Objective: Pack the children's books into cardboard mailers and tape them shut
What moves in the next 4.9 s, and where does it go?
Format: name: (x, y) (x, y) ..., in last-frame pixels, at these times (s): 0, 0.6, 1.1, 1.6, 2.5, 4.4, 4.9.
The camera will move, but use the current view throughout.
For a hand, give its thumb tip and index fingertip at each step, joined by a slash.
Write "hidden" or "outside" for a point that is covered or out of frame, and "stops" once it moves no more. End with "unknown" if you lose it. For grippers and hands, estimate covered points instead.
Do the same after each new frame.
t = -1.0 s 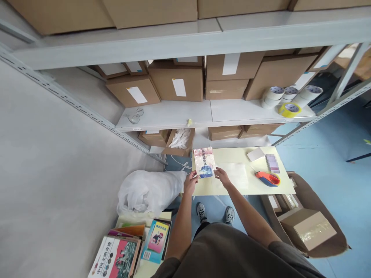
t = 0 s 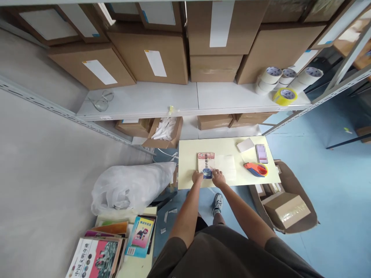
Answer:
small cream book with red and blue cover: (206, 165) (205, 165) (215, 166) (212, 165) (184, 152) (192, 159) (192, 159)
thin white foam wrapping sheet: (223, 168) (215, 167) (213, 169) (210, 169) (186, 155) (192, 161) (192, 161)
left hand: (203, 174)/(202, 173) (205, 173)/(203, 172) (221, 186)/(223, 179) (208, 178)/(207, 171) (186, 166)/(183, 160) outside outside
right hand: (214, 179)/(211, 171) (207, 168)/(205, 167) (223, 172)/(223, 171) (218, 170)/(217, 168) (194, 156)/(194, 154) outside outside

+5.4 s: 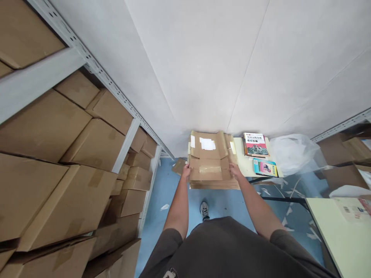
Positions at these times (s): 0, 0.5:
brown cardboard box with white label: (210, 158) (228, 162)
left hand: (194, 167)/(193, 163) (209, 170)/(206, 166)
right hand: (228, 168)/(226, 165) (252, 180)/(251, 173)

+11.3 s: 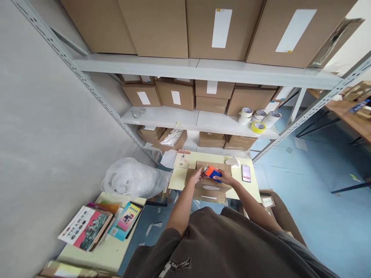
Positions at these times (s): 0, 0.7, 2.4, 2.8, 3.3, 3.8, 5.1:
orange and blue tape dispenser: (213, 173) (213, 174) (227, 172) (228, 171) (234, 172) (256, 176) (241, 187)
right hand: (213, 177)/(215, 174) (213, 177)/(215, 175) (225, 172)/(232, 174) (226, 170)/(233, 173) (232, 173)/(239, 174) (255, 175)/(262, 178) (239, 189)/(240, 189)

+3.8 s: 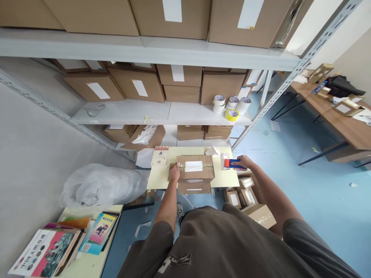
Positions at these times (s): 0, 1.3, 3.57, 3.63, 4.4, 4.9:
brown cardboard box with white label: (194, 171) (195, 170) (190, 158) (190, 159) (193, 156) (190, 157)
orange and blue tape dispenser: (232, 164) (222, 175) (223, 178) stops
left hand: (177, 164)/(177, 166) (177, 164)/(177, 166) (177, 166)/(172, 161) (177, 167)/(170, 160) (183, 158)/(182, 157) (184, 170)/(185, 160)
right hand: (230, 164)/(238, 165) (219, 178)/(220, 178) unknown

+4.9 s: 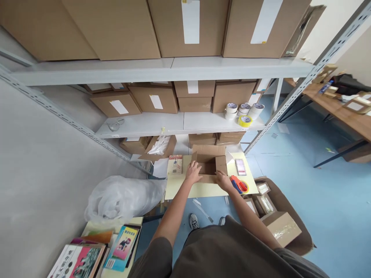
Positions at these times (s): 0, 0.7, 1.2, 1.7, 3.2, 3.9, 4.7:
thin white foam wrapping sheet: (161, 168) (161, 168) (161, 168) (161, 168) (161, 168) (168, 167) (175, 166)
left hand: (203, 177)/(203, 168) (200, 180)/(196, 175) (199, 180)/(195, 176) (200, 180)/(195, 177) (201, 181)/(199, 177) unknown
right hand: (214, 177)/(211, 172) (209, 175)/(211, 172) (201, 173)/(204, 170) unknown

